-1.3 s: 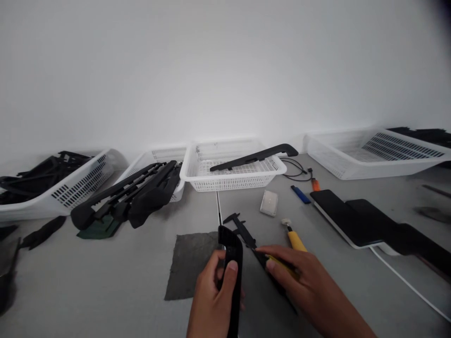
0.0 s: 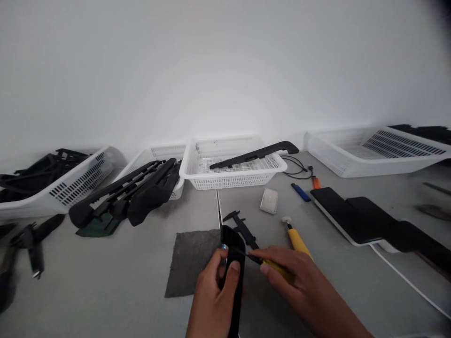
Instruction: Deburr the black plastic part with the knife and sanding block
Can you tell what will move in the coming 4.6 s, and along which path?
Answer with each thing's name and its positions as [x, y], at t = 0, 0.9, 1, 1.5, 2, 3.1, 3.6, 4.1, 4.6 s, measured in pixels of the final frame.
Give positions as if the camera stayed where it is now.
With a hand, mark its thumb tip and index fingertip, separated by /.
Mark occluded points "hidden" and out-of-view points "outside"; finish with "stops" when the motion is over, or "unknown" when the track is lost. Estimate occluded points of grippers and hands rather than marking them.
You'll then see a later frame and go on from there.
long black plastic part: [235, 280] [240, 285] [241, 285] [246, 290] [249, 277] hidden [240, 332] [242, 321] [240, 312]
yellow utility knife: [274, 269] [277, 267] [278, 267] [284, 270] [283, 263] [262, 262] [262, 260] [261, 257] [270, 258]
left hand: [239, 256]/[242, 264] [247, 264]/[249, 267] [248, 265]/[249, 269] [250, 275]/[249, 278] [252, 274]/[249, 280] unknown
right hand: [260, 264]/[248, 253] [262, 261]/[250, 249] [264, 263]/[251, 250] [275, 267]/[261, 258] [271, 259]/[258, 250] [244, 261]/[253, 267] [235, 264]/[245, 252] [242, 258]/[250, 259] [248, 255]/[256, 249]

